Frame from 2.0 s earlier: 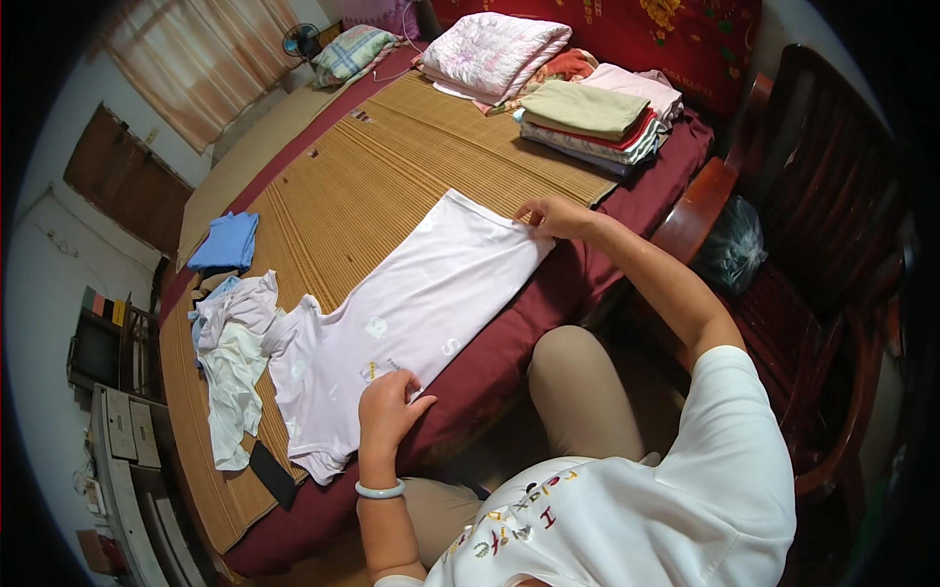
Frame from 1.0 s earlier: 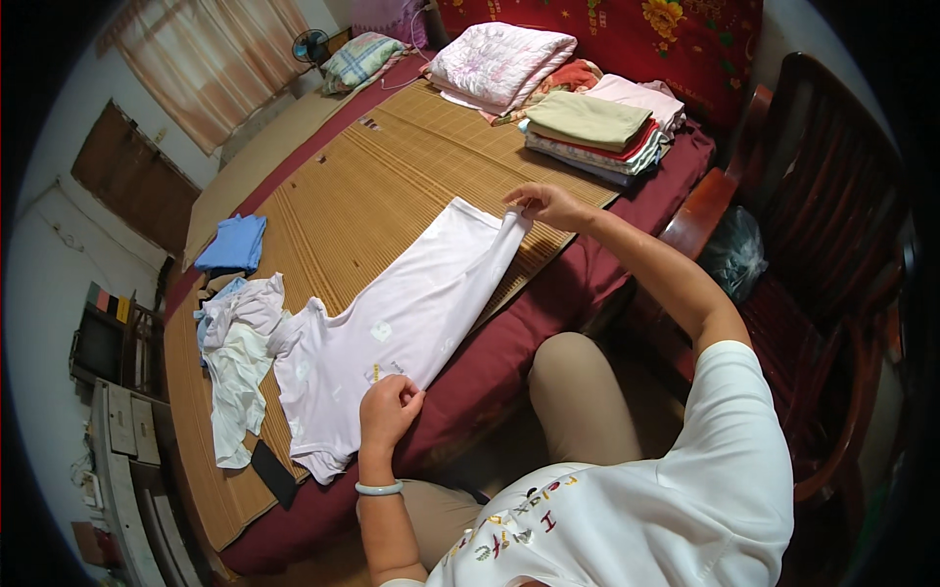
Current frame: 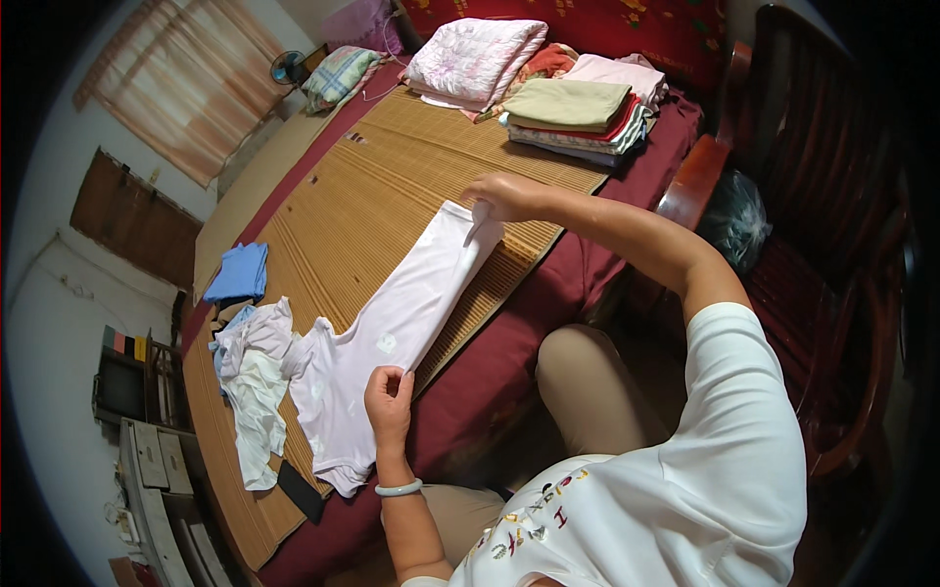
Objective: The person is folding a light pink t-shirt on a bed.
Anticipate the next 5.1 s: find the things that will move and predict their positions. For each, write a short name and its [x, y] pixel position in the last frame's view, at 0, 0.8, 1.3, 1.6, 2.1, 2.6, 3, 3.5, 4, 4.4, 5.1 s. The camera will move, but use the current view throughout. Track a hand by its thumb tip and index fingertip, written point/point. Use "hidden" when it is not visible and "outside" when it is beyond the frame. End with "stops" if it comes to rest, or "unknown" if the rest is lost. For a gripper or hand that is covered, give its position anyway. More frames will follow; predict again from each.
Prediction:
light pink t-shirt: [391, 326] [402, 330] [388, 331] [378, 334] [360, 340] [378, 337] [406, 330] [415, 330] [418, 327] [414, 334] [411, 330]
left hand: [410, 375]/[403, 381] [491, 263]/[477, 248] [476, 222]/[469, 222] [465, 214]/[456, 214] [437, 204]/[428, 205] [454, 220]/[449, 212] [512, 254]/[516, 240] [584, 284]/[583, 259] [474, 363]/[462, 351] [444, 379]/[435, 380] [436, 382]/[426, 376]
right hand: [486, 214]/[458, 200] [498, 215]/[473, 196] [486, 225]/[470, 188] [486, 218]/[486, 195] [457, 218]/[463, 216] [458, 210]/[455, 219] [465, 206]/[464, 217] [467, 198]/[465, 188] [469, 233]/[460, 208] [499, 215]/[523, 211] [530, 228]/[544, 214]

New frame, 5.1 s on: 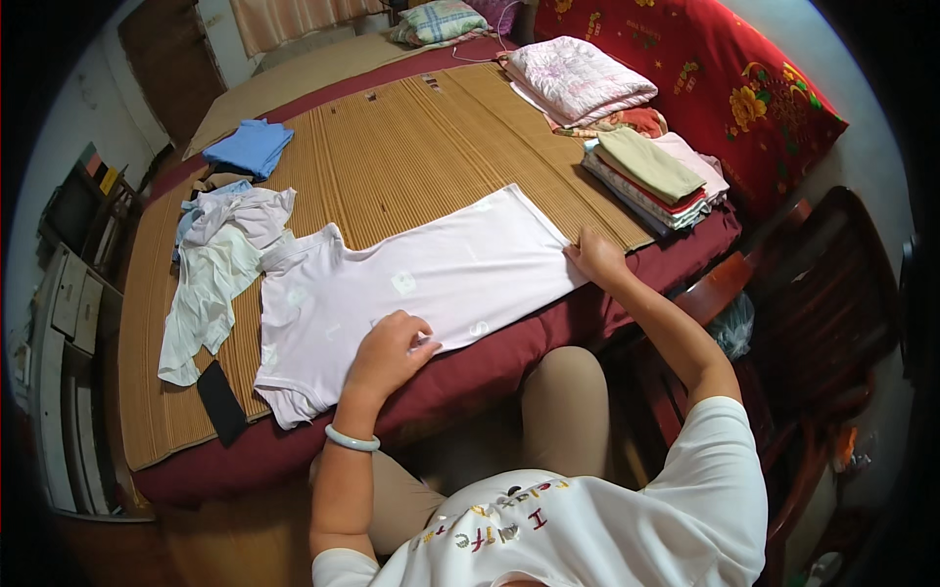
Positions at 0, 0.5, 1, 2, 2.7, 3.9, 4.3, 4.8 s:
light pink t-shirt: [419, 283] [387, 275] [402, 301] [405, 296] [412, 291] [425, 280] [418, 281] [425, 285]
left hand: [429, 346]/[421, 335] [370, 308]/[338, 282] [322, 303]/[287, 293] [446, 342]/[445, 335] [420, 325]/[388, 284] unknown
right hand: [566, 247]/[583, 242] [397, 309]/[389, 274] [494, 217]/[509, 192] [485, 207]/[497, 185] [447, 271]/[448, 238] [478, 211]/[504, 188] [491, 214]/[516, 196] [528, 255]/[544, 228]

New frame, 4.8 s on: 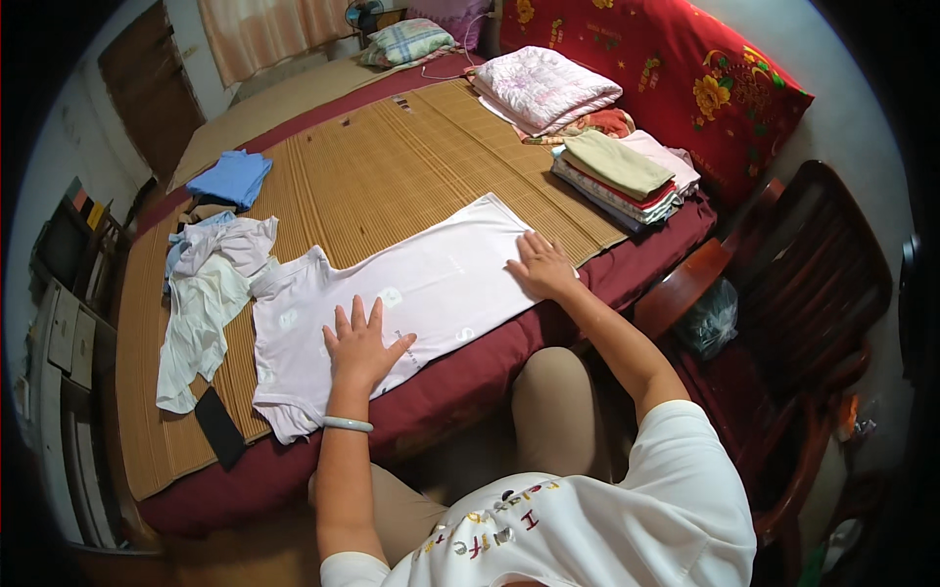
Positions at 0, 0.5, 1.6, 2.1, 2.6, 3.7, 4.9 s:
light pink t-shirt: [408, 301] [391, 310] [369, 316] [376, 318] [369, 316] [392, 313] [390, 288]
left hand: [411, 340]/[374, 300] [407, 337]/[372, 300] [328, 289]/[310, 272] [314, 291]/[298, 269] [276, 352]/[251, 335] [341, 336]/[307, 311] [360, 337]/[335, 311]
right hand: [506, 264]/[520, 237] [411, 295]/[412, 265] [385, 333]/[379, 299] [388, 331]/[381, 298] [384, 327]/[378, 294] [429, 277]/[440, 249] [386, 324]/[383, 289]

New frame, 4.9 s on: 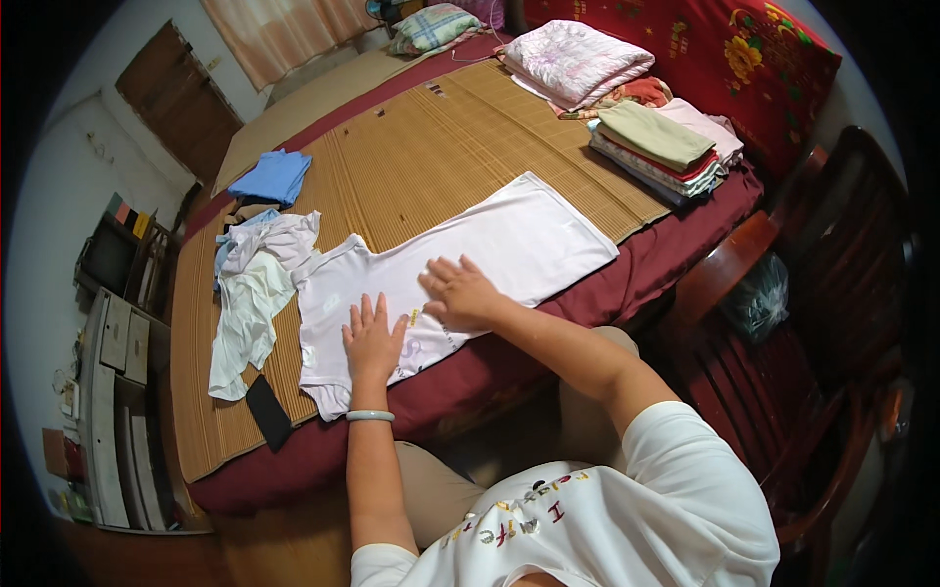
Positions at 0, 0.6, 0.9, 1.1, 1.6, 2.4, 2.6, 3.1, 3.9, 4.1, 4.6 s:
light pink t-shirt: [433, 271] [437, 290] [437, 290] [438, 291] [438, 288] [437, 290] [432, 288] [441, 288] [431, 289] [438, 286] [443, 287]
left hand: [405, 321]/[380, 296] [376, 322]/[342, 310] [442, 325]/[416, 296] [421, 333]/[389, 303] [420, 320]/[389, 296] [420, 321]/[376, 309] [469, 326]/[437, 295] [412, 318]/[379, 297] unknown
right hand: [429, 306]/[427, 272] [526, 246]/[539, 217] [468, 313]/[461, 278] [504, 269]/[507, 235] [483, 272]/[485, 242] [515, 211]/[528, 188] [483, 243]/[484, 215] [478, 222]/[491, 196] [439, 305]/[431, 271] [461, 274]/[461, 241] [502, 243]/[521, 215]

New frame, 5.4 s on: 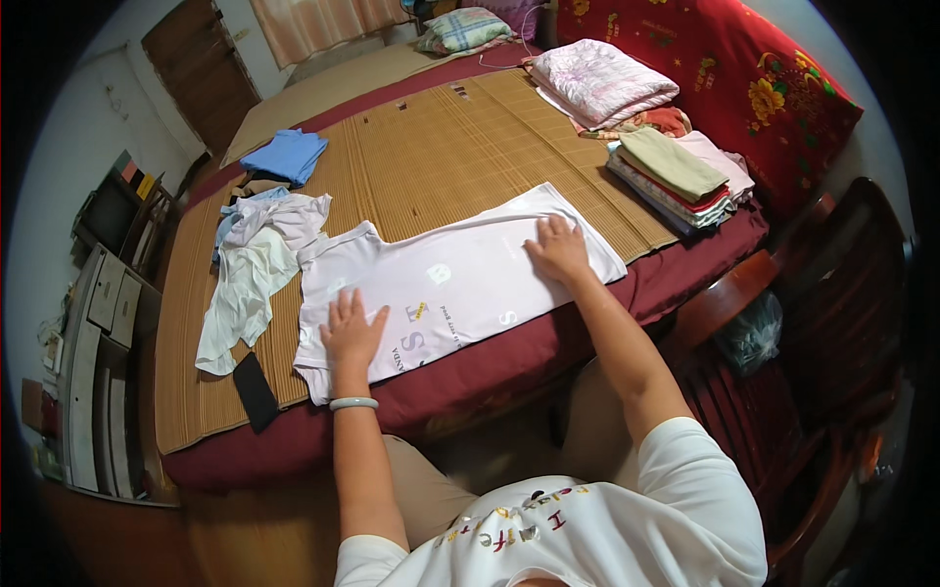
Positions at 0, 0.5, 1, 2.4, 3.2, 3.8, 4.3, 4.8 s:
left hand: [387, 311]/[355, 291] [433, 312]/[415, 282] [382, 307]/[353, 288] [453, 338]/[415, 289] [401, 351]/[357, 301] [389, 306]/[359, 283] unknown
right hand: [527, 244]/[542, 220] [459, 301]/[455, 271] [527, 236]/[539, 215] [460, 321]/[453, 286] [530, 292]/[530, 243] [471, 257]/[478, 229] [528, 239]/[543, 220] [483, 279]/[488, 248]

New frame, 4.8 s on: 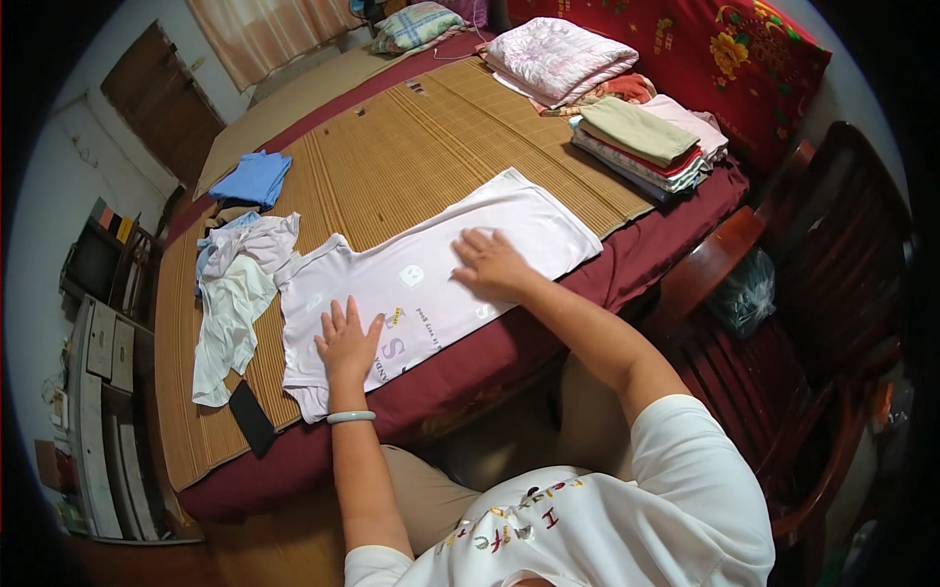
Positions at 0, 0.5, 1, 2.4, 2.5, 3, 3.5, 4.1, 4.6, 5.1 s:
left hand: [383, 319]/[349, 300] [375, 320]/[338, 304] [391, 314]/[361, 291] [380, 326]/[344, 307] [378, 324]/[342, 307] [375, 327]/[341, 308] [370, 320]/[332, 305] [370, 326]/[339, 306] [393, 319]/[363, 297] [359, 320]/[331, 300]
right hand: [458, 274]/[460, 242] [498, 233]/[509, 209] [452, 272]/[452, 241] [474, 222]/[491, 198] [474, 227]/[491, 202] [436, 295]/[435, 260] [490, 245]/[499, 218] [488, 254]/[497, 221] [447, 283]/[447, 250] [476, 230]/[489, 202]

